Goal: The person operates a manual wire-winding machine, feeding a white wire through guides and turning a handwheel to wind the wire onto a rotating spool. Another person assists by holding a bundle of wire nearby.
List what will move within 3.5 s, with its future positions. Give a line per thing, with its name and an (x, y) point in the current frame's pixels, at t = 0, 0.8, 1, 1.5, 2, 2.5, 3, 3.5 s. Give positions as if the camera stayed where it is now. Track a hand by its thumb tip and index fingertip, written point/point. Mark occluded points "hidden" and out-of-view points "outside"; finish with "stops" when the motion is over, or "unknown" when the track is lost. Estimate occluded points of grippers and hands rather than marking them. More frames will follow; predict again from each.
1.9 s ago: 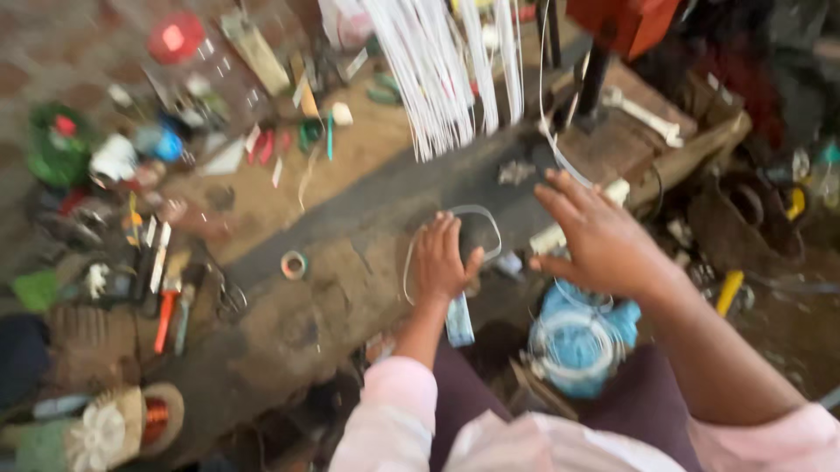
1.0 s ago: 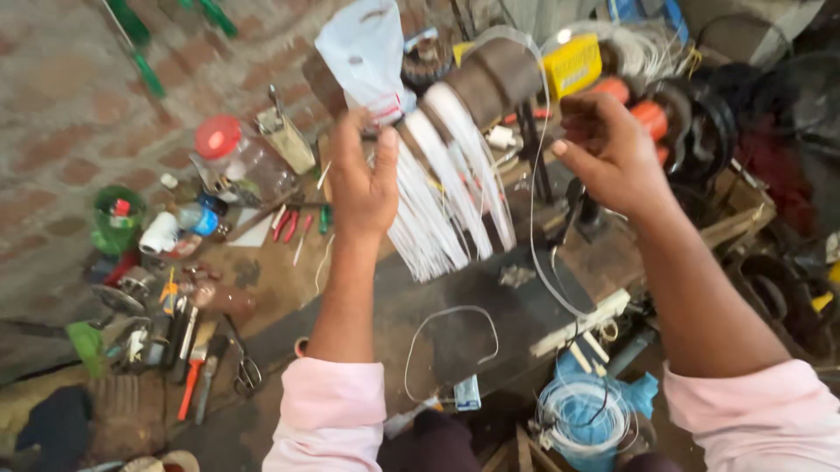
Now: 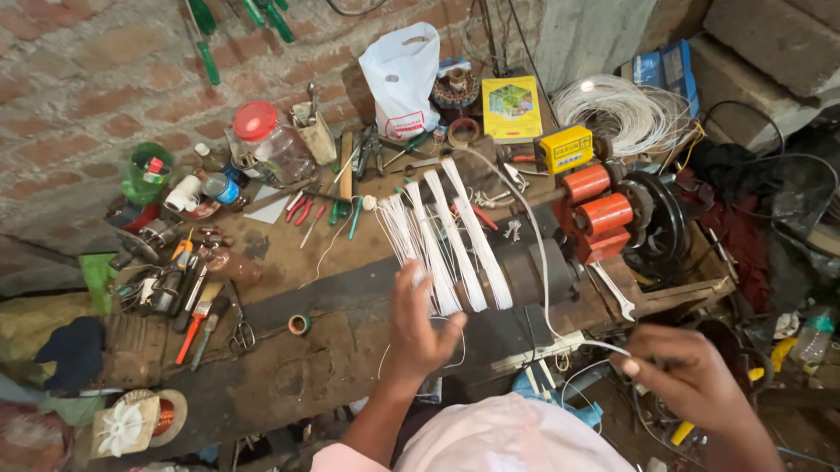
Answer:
stepped winding spool with white wire coils: (475, 249) (459, 196) (491, 200) (498, 214) (490, 221) (490, 219) (489, 213) (470, 208)
left hand: (458, 314)/(428, 280) (473, 277)/(444, 245) (495, 223)/(463, 187) (483, 253)/(461, 216) (397, 280)/(382, 250) (408, 268)/(390, 238) (412, 250)/(398, 224) (404, 236)/(380, 222)
right hand: (624, 366)/(621, 364) (610, 423)/(621, 422) (595, 417)/(609, 400) (585, 377)/(590, 345) (600, 394)/(604, 364) (605, 402)/(610, 368) (586, 372)/(586, 338) (472, 196)/(481, 162)

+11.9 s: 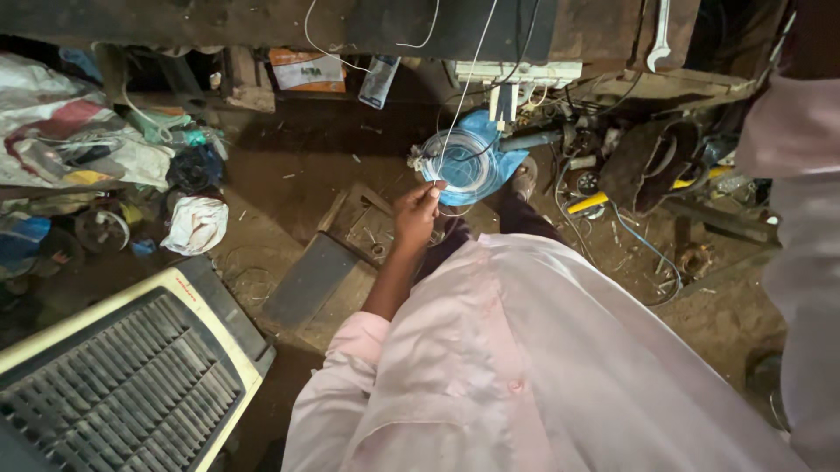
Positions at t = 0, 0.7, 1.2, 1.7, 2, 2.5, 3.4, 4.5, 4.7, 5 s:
long white feed wire: (462, 98) (459, 86) (467, 28) (458, 34) (452, 31) (452, 33) (461, 21) (486, 30) (486, 43) outside
left hand: (442, 181)/(450, 174) (436, 178)/(443, 170) (456, 160)/(462, 153) (454, 150)/(460, 146) (453, 153)/(456, 149) (452, 160)/(458, 156) (453, 174)/(457, 170) (481, 175)/(481, 158) (483, 171)/(483, 154) (484, 162)/(484, 144)

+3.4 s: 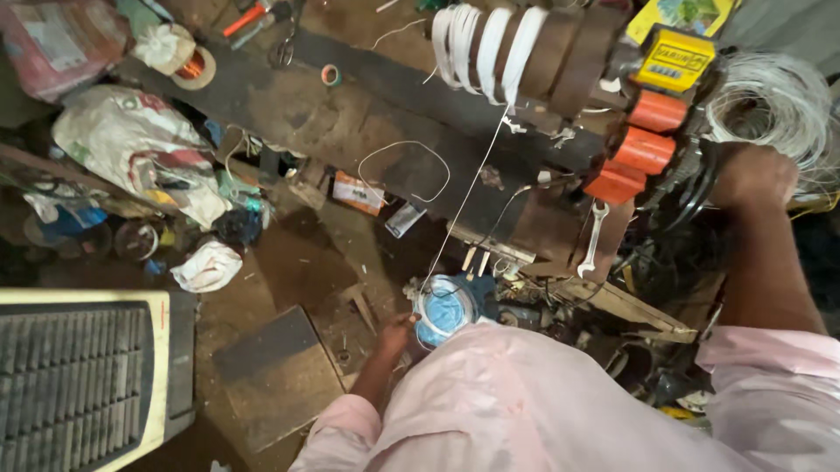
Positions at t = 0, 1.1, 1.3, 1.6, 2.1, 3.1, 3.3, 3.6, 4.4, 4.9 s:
stepped winding spool with white wire coils: (518, 55) (527, 75) (509, 61) (525, 52) (519, 46) (508, 62) (519, 79) (505, 65) (514, 59) (522, 88)
long white feed wire: (465, 203) (470, 212) (467, 219) (474, 193) (471, 205) (467, 216) (470, 210) (470, 220) (469, 214) (478, 202)
left hand: (422, 303)/(428, 302) (437, 307)/(442, 295) (438, 303)/(445, 292) (438, 295)/(445, 284) (445, 282)/(452, 270) (444, 283)/(451, 272) (445, 279)/(452, 268) (449, 276)/(455, 265) (450, 271)/(458, 259) (452, 270)/(459, 259)
right hand: (716, 179)/(733, 166) (660, 188)/(682, 175) (652, 206)/(677, 188) (647, 218)/(669, 202) (683, 222)/(714, 209) (699, 164)/(721, 154) (691, 164)/(713, 159) (670, 167)/(691, 162) (672, 227)/(692, 217) (704, 194)/(728, 182)

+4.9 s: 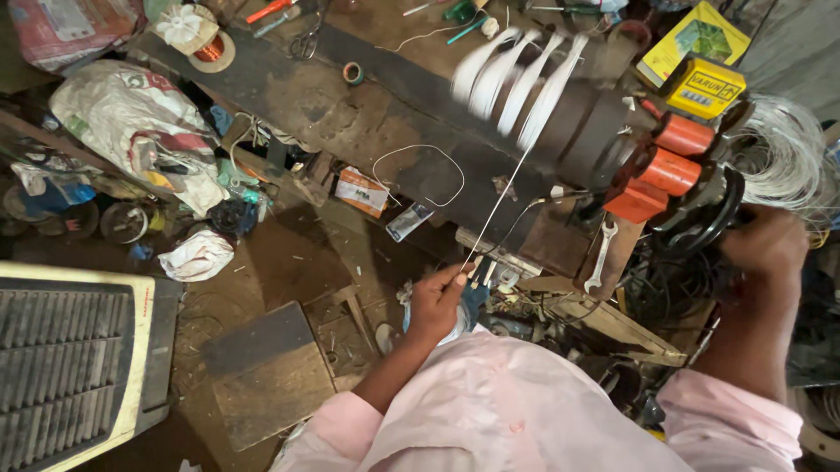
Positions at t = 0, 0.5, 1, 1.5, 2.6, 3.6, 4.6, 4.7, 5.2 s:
stepped winding spool with white wire coils: (545, 102) (553, 74) (538, 73) (528, 85) (535, 86) (532, 81) (543, 102) (556, 75) (530, 82)
long white feed wire: (496, 210) (497, 199) (490, 208) (484, 222) (491, 219) (490, 215) (496, 207) (502, 198) (489, 213)
right hand: (712, 221)/(735, 211) (706, 188)/(734, 182) (695, 185)/(716, 191) (661, 237)/(691, 228) (719, 191)/(743, 193) (660, 221)/(683, 214) (713, 224)/(737, 220) (717, 214)/(740, 212) (697, 183)/(719, 180)

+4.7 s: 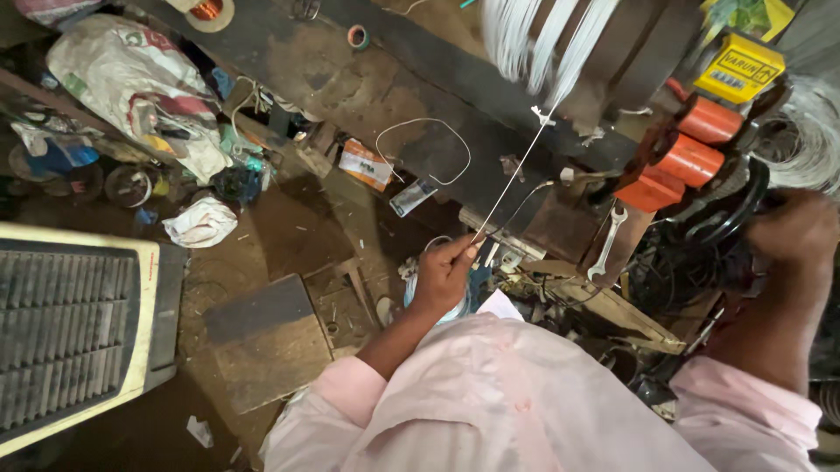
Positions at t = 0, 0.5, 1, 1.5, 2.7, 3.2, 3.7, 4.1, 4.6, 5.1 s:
stepped winding spool with white wire coils: (577, 46) (549, 53) (549, 64) (555, 44) (554, 54) (538, 77) (528, 71) (542, 62) (550, 47) (547, 54)
black handwheel with crank: (726, 203) (718, 204) (720, 201) (719, 196) (718, 208) stops
long white feed wire: (511, 180) (496, 195) (492, 203) (503, 187) (501, 184) (486, 202) (482, 203) (488, 200) stops
left hand: (474, 249)/(479, 234) (467, 252)/(474, 240) (465, 259)/(471, 246) (469, 254)/(475, 240) (470, 245)/(474, 230) (463, 255)/(467, 241) (458, 256)/(460, 241) (463, 252)/(467, 236) (471, 244)/(479, 231) (472, 246)/(478, 235)
right hand: (737, 205)/(761, 203) (719, 171)/(743, 168) (692, 179)/(714, 167) (688, 237)/(708, 233) (723, 175)/(748, 173) (699, 176)/(718, 180) (670, 227)/(701, 226) (682, 239)/(705, 226) (713, 223)/(739, 218) (736, 184)/(758, 181)

